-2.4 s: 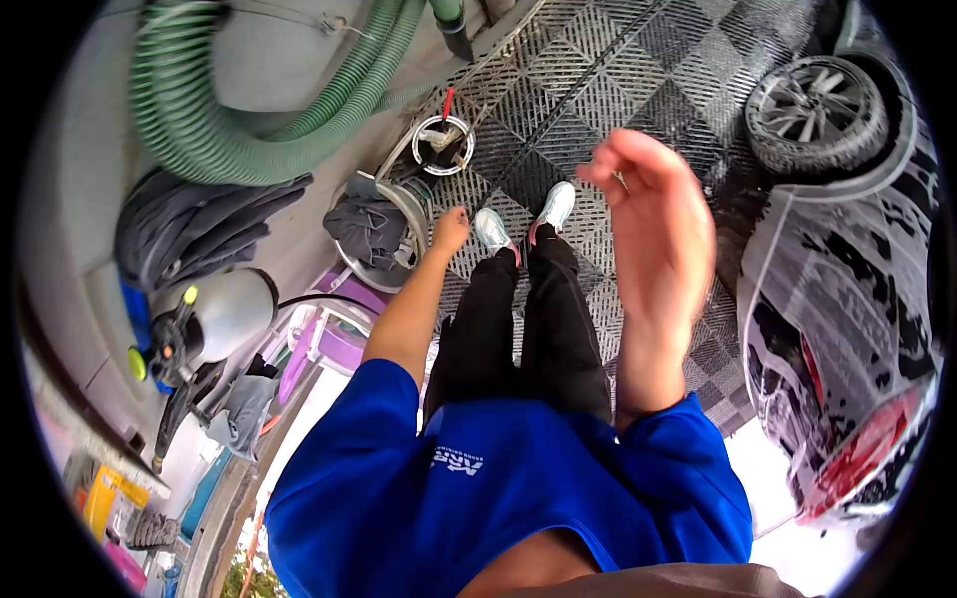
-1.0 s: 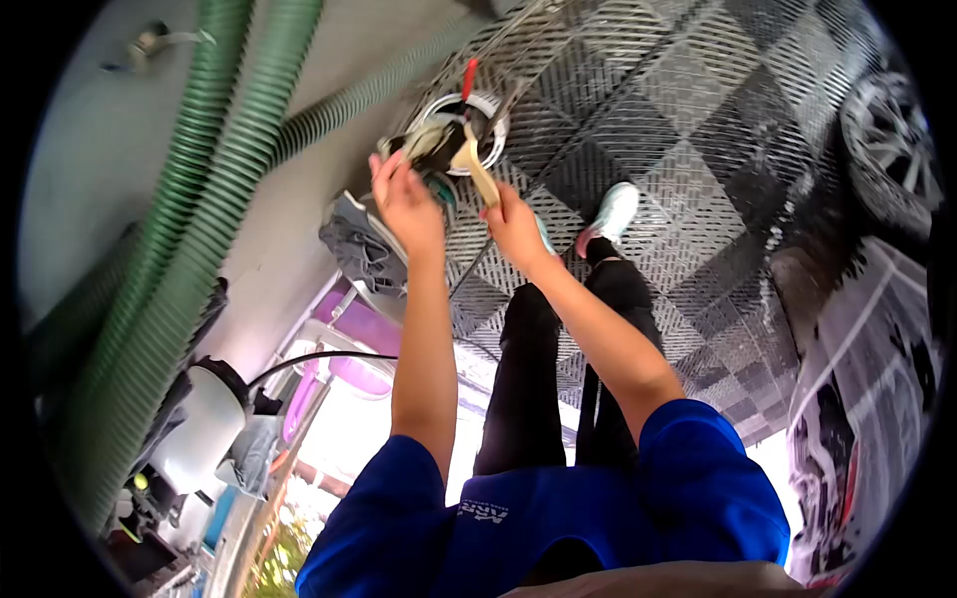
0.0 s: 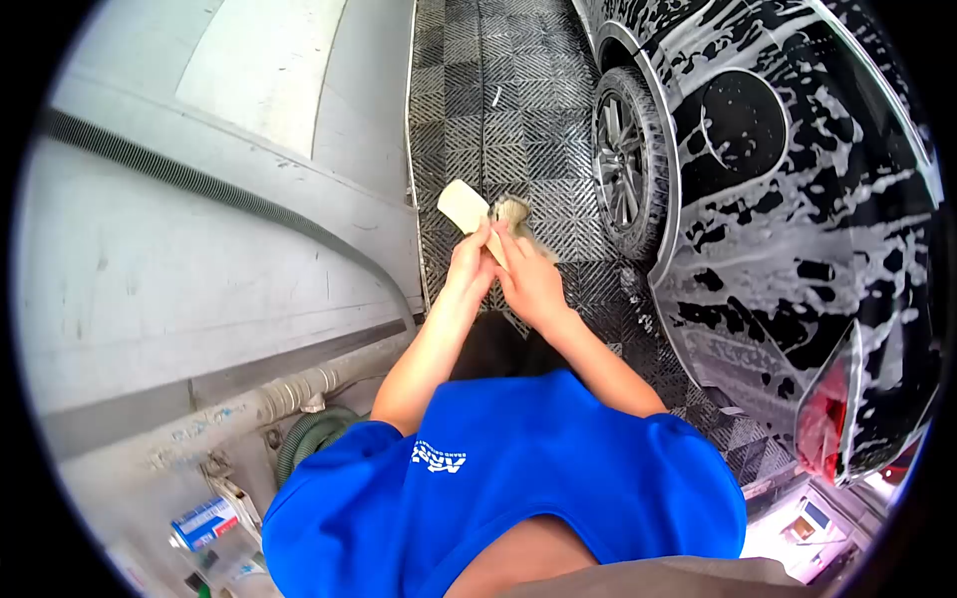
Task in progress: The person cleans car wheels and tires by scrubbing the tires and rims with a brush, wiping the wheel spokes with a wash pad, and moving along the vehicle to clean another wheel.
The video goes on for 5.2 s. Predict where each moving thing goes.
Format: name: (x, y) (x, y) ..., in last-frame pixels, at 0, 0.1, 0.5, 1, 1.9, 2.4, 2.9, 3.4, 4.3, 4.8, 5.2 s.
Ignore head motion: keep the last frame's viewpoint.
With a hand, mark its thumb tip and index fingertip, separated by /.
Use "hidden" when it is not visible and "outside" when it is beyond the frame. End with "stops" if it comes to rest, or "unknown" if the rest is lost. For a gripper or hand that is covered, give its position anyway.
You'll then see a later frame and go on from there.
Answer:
cream-colored tire brush: (474, 218) (472, 188) (464, 83) (536, 32) (579, 99) (599, 130) (624, 163) (623, 244) (588, 197) (582, 141) (582, 80)
shaggy beige wash pad: (516, 221) (529, 204) (488, 119) (550, 87) (576, 153) (584, 177) (531, 153) stops
left hand: (478, 219)/(497, 220) (477, 183)/(497, 187) (473, 81)/(484, 88) (536, 36)/(541, 45) (573, 100)/(572, 105) (563, 147)/(564, 151) (521, 121)/(532, 124) (526, 117)/(537, 124) (525, 118)/(533, 127) (520, 117)/(525, 123) (516, 116)/(520, 123)
right hand: (498, 270)/(504, 231) (494, 234)/(496, 194) outside outside (571, 93)/(576, 109) (599, 136)/(605, 144) (632, 180)/(646, 181) (621, 249)/(627, 256) (585, 196)/(585, 194) (579, 144)/(580, 142) (580, 91)/(579, 84)

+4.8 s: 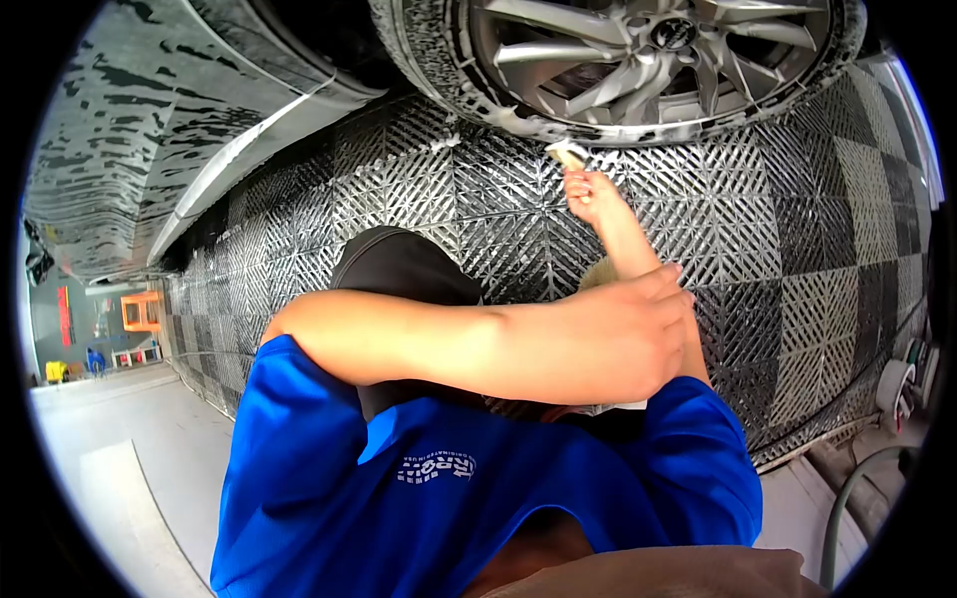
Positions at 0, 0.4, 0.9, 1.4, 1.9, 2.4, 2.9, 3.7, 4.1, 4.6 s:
cream-colored tire brush: (570, 161) (420, 121) outside outside hidden hidden hidden (823, 78) (824, 102) (699, 146)
left hand: (632, 366)/(651, 340) (630, 384)/(659, 361) (662, 410)/(716, 381) (656, 448)/(702, 421) (671, 409)/(718, 391) (667, 453)/(710, 402) (681, 356)/(719, 343) (678, 337)/(711, 326) (684, 328)/(710, 316) (684, 323)/(707, 308)
right hand: (571, 174)/(566, 169) (450, 139)/(423, 143) outside outside unknown

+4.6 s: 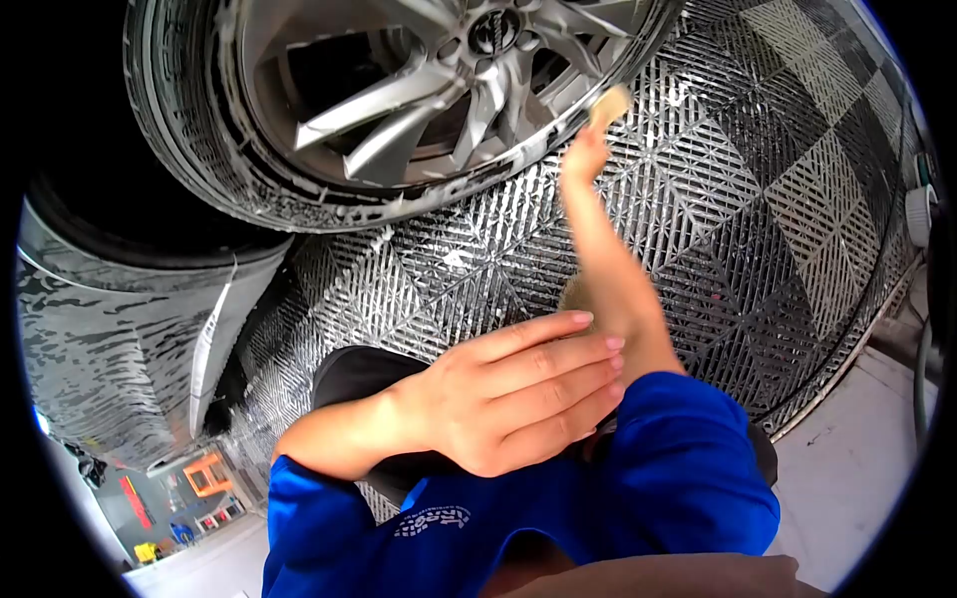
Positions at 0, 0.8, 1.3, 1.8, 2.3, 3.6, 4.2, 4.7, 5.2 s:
cream-colored tire brush: (606, 115) (588, 127) (517, 180) (290, 135) (272, 141) (366, 238) outside outside hidden
left hand: (581, 408)/(611, 377) (565, 440)/(580, 425) (557, 474)/(574, 449) (552, 503)/(577, 471) (549, 499)/(566, 470) (549, 496)/(575, 472) (555, 462)/(599, 449) (579, 426)/(625, 407) (579, 386)/(621, 369)
right hand: (583, 128)/(596, 116) (561, 150)/(569, 136) (500, 215)/(505, 190) (295, 205)/(278, 159) (322, 170)/(273, 165) (397, 250)/(366, 252) outside outside unknown

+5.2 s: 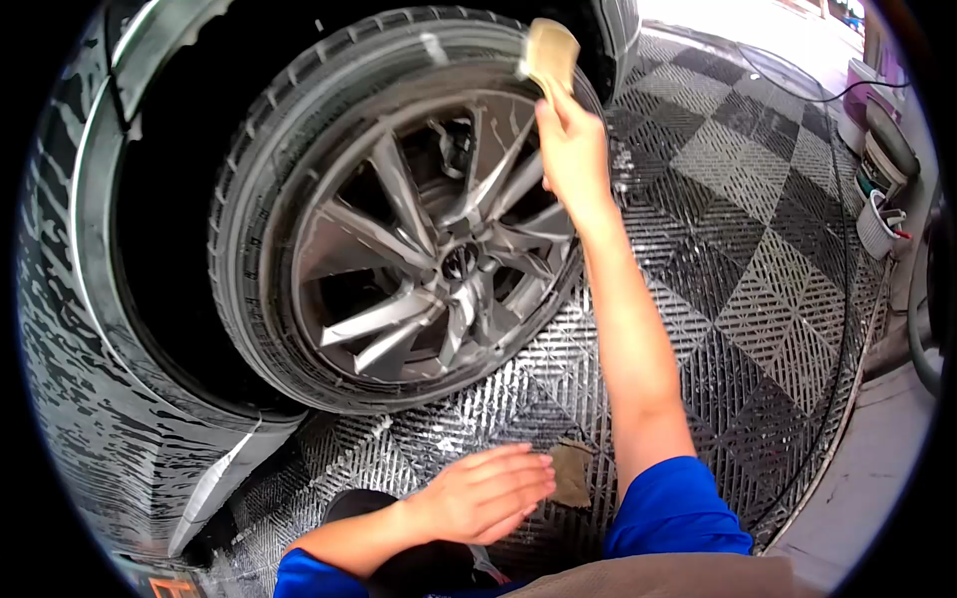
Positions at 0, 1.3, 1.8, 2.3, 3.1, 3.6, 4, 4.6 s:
cream-colored tire brush: (552, 70) (604, 352) stops
shaggy beige wash pad: (570, 472) (545, 436) (474, 134) (491, 126) (460, 224) (421, 138) (439, 157) (404, 148)
left hand: (526, 501)/(552, 484) (525, 539)/(542, 521) (522, 548)/(542, 528) (516, 540)/(537, 516) (533, 550)/(560, 527) (526, 553)/(552, 529) (524, 564)/(552, 539) (521, 559)/(547, 535)
right hand: (548, 107)/(553, 81) (534, 408)/(547, 404) (504, 133)/(493, 127) (471, 163)/(473, 130) (449, 254)/(438, 220) (411, 107)/(414, 98) (442, 121)/(416, 134) (405, 113)/(388, 117)

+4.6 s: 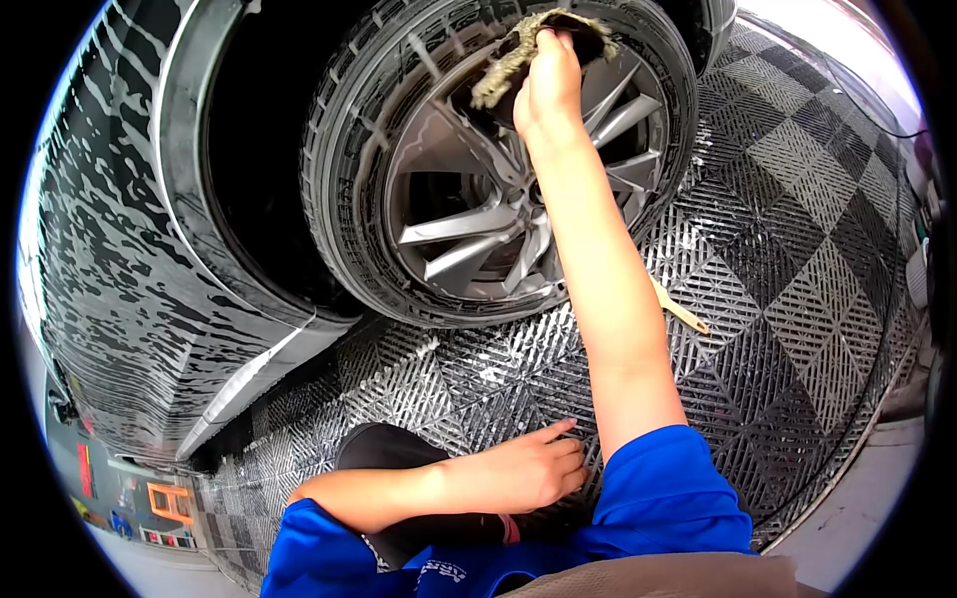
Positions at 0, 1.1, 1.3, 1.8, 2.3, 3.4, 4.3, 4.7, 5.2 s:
shaggy beige wash pad: (538, 57) (516, 117) (534, 160) (530, 159) (472, 120) (472, 158) (403, 214) (432, 235) (440, 234)
left hand: (556, 488)/(586, 467) (562, 473)/(578, 458) (561, 477)/(582, 459) (561, 489)/(588, 470) (561, 497)/(578, 483) (548, 494)/(577, 468) (529, 527)/(536, 512) (546, 528)/(556, 513) (559, 516)/(565, 502)
right hand: (530, 34)/(512, 35) (502, 138)/(500, 123) (502, 177)/(505, 159) (494, 176)/(489, 157) (451, 87)/(435, 110) (471, 173)/(445, 155) (379, 232)/(366, 226) (432, 248)/(431, 222) (439, 252)/(437, 238)

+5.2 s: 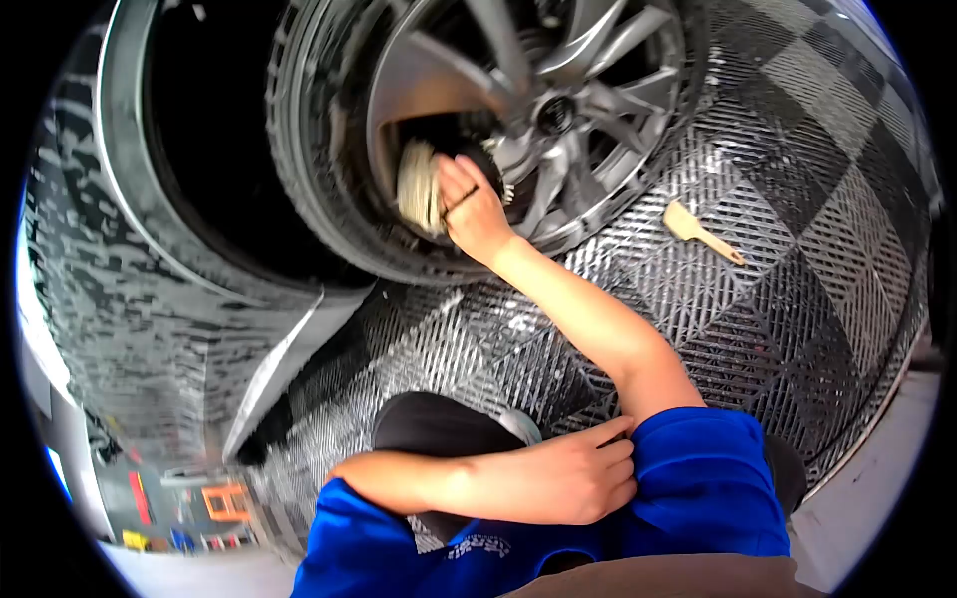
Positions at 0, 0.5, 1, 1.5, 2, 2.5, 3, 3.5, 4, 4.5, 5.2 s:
shaggy beige wash pad: (441, 184) (618, 67) outside (639, 22) (648, 28) (668, 28) (661, 96) (620, 106) (587, 103) (639, 142) (642, 133)
left hand: (606, 494)/(611, 478) (614, 475)/(642, 448) (608, 472)/(637, 442) (631, 449)/(652, 429) (632, 447)/(652, 428) (626, 441)/(651, 413) (629, 426)/(648, 406) (623, 440)/(653, 411) (624, 446)/(649, 414) (619, 444)/(639, 417) (615, 431)/(638, 405)
right hand: (443, 204)/(439, 189) (576, 81)/(575, 65) outside/(626, 5) (613, 41)/(613, 34) (628, 33)/(641, 27) (645, 35)/(639, 23) (642, 107)/(641, 83) (586, 122)/(618, 90) (568, 115)/(584, 94) (626, 147)/(626, 130) (631, 134)/(629, 138)

